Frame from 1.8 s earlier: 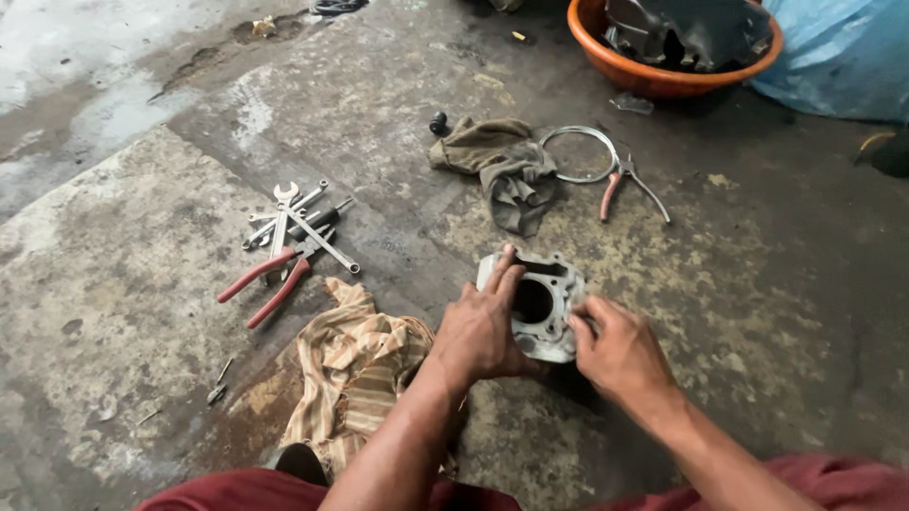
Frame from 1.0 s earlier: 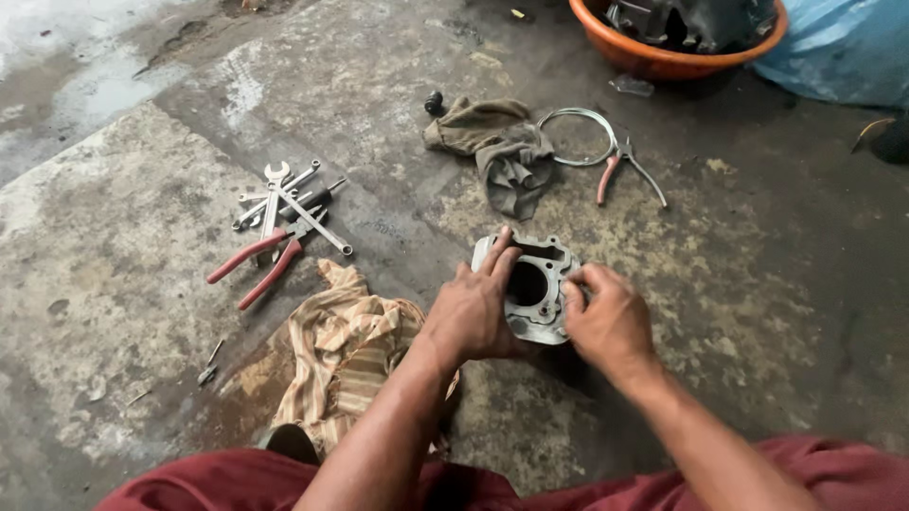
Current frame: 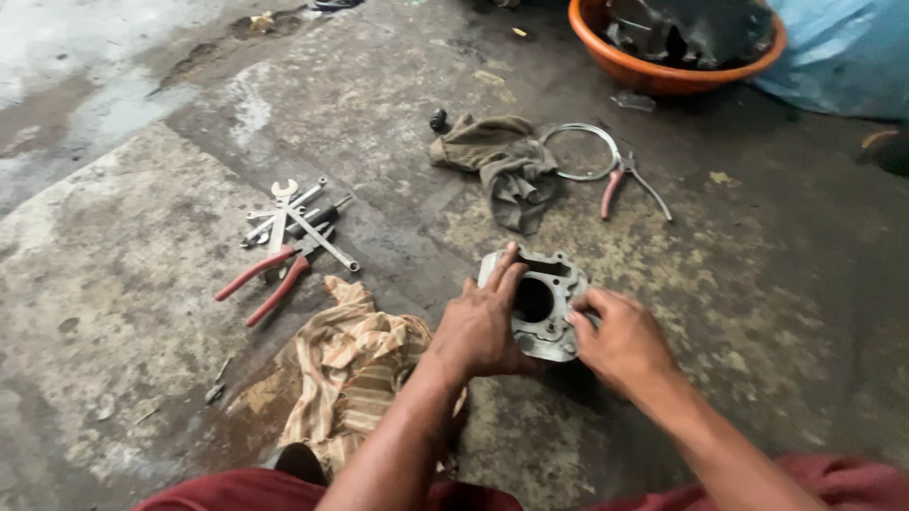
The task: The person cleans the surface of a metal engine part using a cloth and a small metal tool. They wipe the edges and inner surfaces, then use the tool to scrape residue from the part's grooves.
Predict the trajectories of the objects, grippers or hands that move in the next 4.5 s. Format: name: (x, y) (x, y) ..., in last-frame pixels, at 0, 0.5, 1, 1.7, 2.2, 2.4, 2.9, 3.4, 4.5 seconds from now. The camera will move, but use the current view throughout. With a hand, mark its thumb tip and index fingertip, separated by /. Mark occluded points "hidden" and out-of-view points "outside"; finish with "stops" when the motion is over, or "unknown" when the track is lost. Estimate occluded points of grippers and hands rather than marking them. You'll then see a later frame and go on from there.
small metal scraper blade: (577, 314) (588, 313) (575, 317) (585, 299) (585, 298) (582, 303) (582, 302) (591, 300) (598, 292)
left hand: (538, 369)/(515, 257) (535, 368)/(518, 261) (536, 367)/(516, 260) (535, 372)/(519, 263) (536, 367)/(524, 259) (540, 370)/(522, 260) (542, 367)/(524, 257) (537, 365)/(522, 259) (599, 362)/(541, 259)
right hand: (571, 316)/(576, 310) (600, 317)/(596, 303) (577, 316)/(575, 310) (575, 307)/(582, 301) (579, 311)/(585, 304) (581, 311)/(587, 306) (575, 310)/(582, 302) (576, 304)/(583, 299) (603, 297)/(615, 300)

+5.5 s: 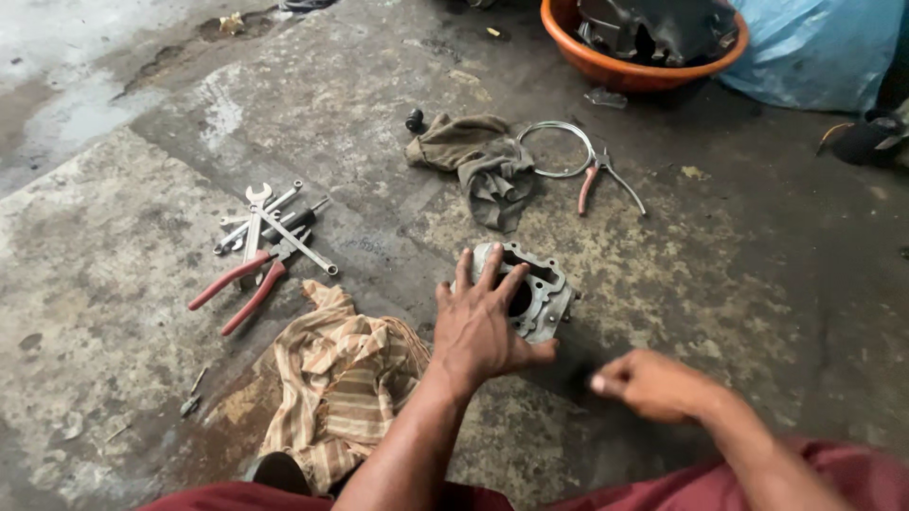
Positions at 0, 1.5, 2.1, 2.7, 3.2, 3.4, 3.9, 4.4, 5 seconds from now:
small brown sandpaper piece: hidden (565, 307) (560, 300) (574, 286) (616, 274) (575, 287) (575, 301) (569, 263) (564, 279)
right hand: (597, 375)/(599, 376) (561, 291)/(580, 299) (569, 294)/(589, 305) (574, 303)/(597, 310) (608, 287)/(613, 288) (582, 294)/(588, 286) (581, 286)/(589, 296) (569, 268)/(584, 282) (568, 264)/(581, 274)

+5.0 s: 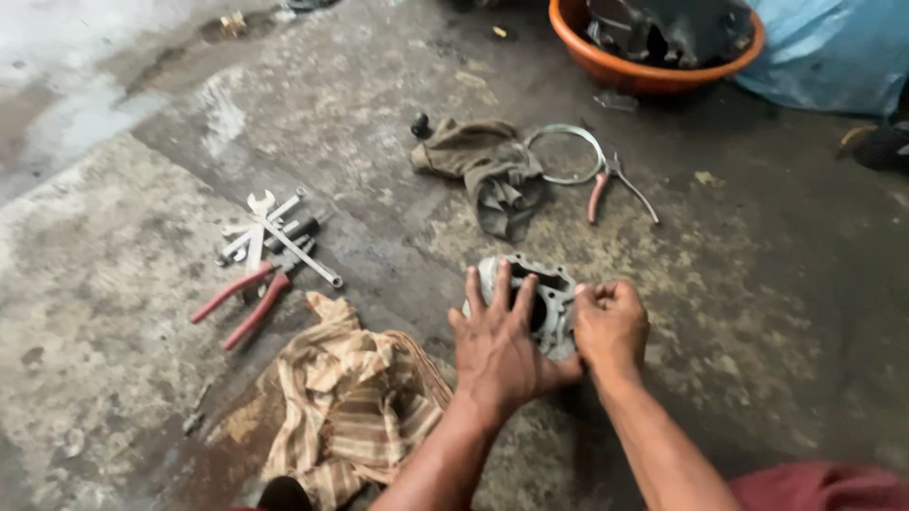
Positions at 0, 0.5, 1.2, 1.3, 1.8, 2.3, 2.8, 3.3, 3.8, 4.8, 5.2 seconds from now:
metal engine cylinder block: (527, 309) (532, 316) (531, 319) (532, 320) (526, 323) (528, 323) (529, 330) (527, 319) stops
small metal scraper blade: outside outside outside outside outside outside outside outside outside (613, 357) (576, 339)
small brown sandpaper piece: (581, 298) (590, 306) (602, 362) (590, 344) (571, 334) (578, 340) (573, 356) (606, 351) (649, 376) hidden hidden
left hand: (575, 366)/(527, 276) (581, 365)/(530, 275) (592, 385)/(514, 276) (585, 394)/(517, 278) (562, 391)/(531, 281) (560, 391)/(529, 283) (547, 395)/(535, 285) (545, 392)/(532, 281) (545, 389)/(529, 281) (549, 391)/(534, 280) (554, 385)/(534, 278)
right hand: (585, 280)/(598, 290) (590, 282)/(604, 297) (597, 341)/(598, 325) (592, 337)/(588, 321) (584, 425)/(574, 332) (583, 363)/(582, 341) (598, 414)/(557, 333) (593, 354)/(597, 335) (600, 498)/(585, 466) (620, 361)/(618, 356) (581, 333)/(588, 336)

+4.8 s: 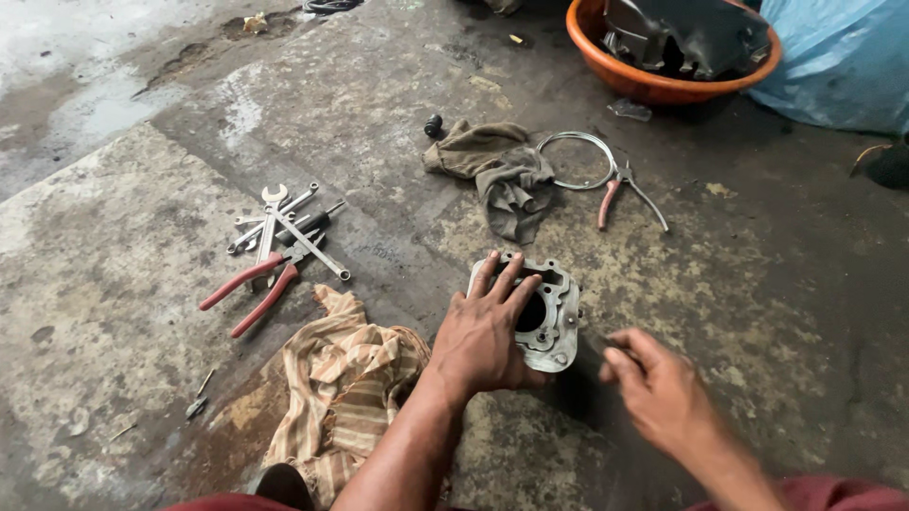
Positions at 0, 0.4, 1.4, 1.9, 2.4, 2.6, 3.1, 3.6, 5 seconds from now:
small metal scraper blade: (608, 345) (573, 324) (578, 322) (572, 330) (587, 327) (576, 303) (571, 302) (576, 319) (543, 331)
left hand: (544, 383)/(533, 274) (549, 377)/(534, 273) (538, 379)/(535, 273) (543, 380)/(538, 273) (538, 380)/(536, 273) (538, 377)/(535, 271) (542, 381)/(534, 274) (543, 380)/(535, 273) (545, 363)/(535, 268)
right hand: (614, 357)/(612, 353) (577, 328)/(583, 332) (576, 333)/(585, 339) (579, 331)/(591, 344) (603, 330)/(604, 336) (573, 316)/(582, 322) (570, 317)/(577, 317) (575, 337)/(584, 332) (554, 324)/(559, 321)

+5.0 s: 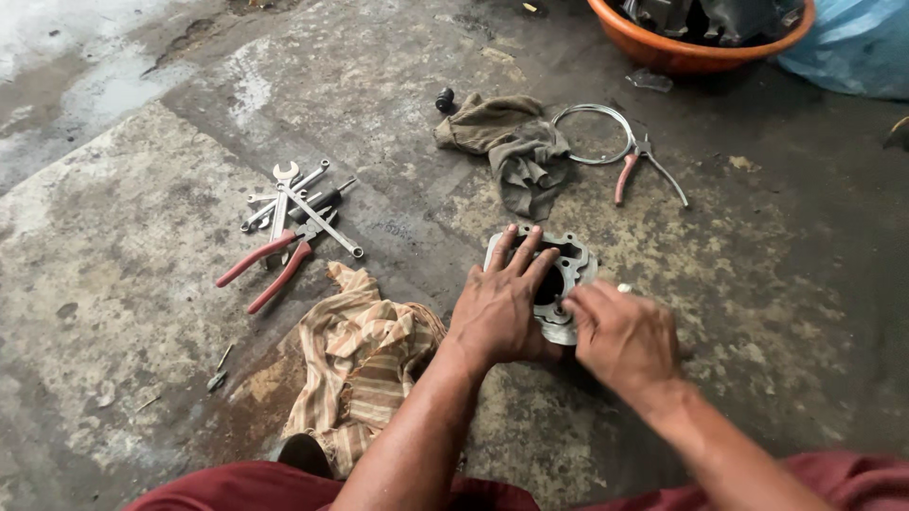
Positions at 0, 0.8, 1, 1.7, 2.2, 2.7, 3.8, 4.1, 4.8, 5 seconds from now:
small metal scraper blade: (562, 299) (560, 299) (561, 299) (573, 289) (577, 296) (571, 299) (564, 299) (574, 286) (587, 285) (623, 267)
left hand: (560, 339)/(551, 242) (555, 344)/(552, 248) (557, 347)/(553, 248) (560, 349)/(552, 251) (556, 352)/(552, 249) (561, 328)/(555, 242) (561, 332)/(554, 244) (555, 346)/(548, 249) (562, 348)/(557, 246) (563, 368)/(555, 240)
right hand: (571, 299)/(576, 296) (571, 298)/(577, 297) (573, 293)/(577, 294) (576, 298)/(585, 298) (577, 299)/(588, 298) (573, 302)/(586, 303) (570, 300)/(579, 295) (572, 293)/(584, 292) (589, 293)/(596, 289) (622, 272)/(626, 268)

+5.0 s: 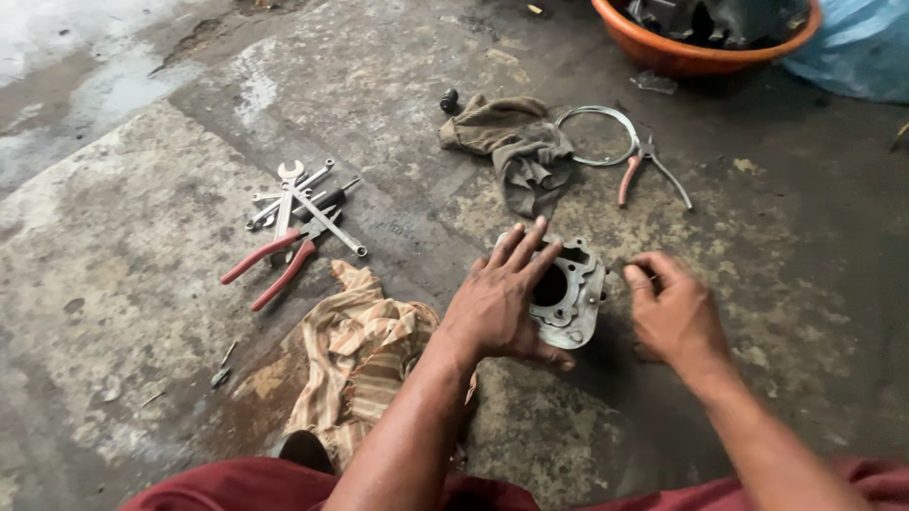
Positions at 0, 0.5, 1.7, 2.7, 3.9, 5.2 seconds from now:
metal engine cylinder block: (550, 288) (542, 289) (530, 294) (530, 294) (540, 291) (530, 282)
beige striped cloth: (364, 361) (364, 361) (364, 361) (612, 344) (607, 307) (528, 427)
small metal scraper blade: (622, 268) (576, 284) (595, 295) hidden hidden (601, 392)
left hand: (561, 368)/(554, 240) (531, 281)/(504, 238) (467, 244)/(472, 242) (463, 227)/(450, 225) (520, 282)/(480, 240) (506, 272)/(486, 234)
right hand: (621, 273)/(625, 269) (576, 289)/(572, 272) (599, 309)/(594, 285) (613, 240)/(609, 247) (570, 273)/(581, 248) (617, 407)/(612, 376)

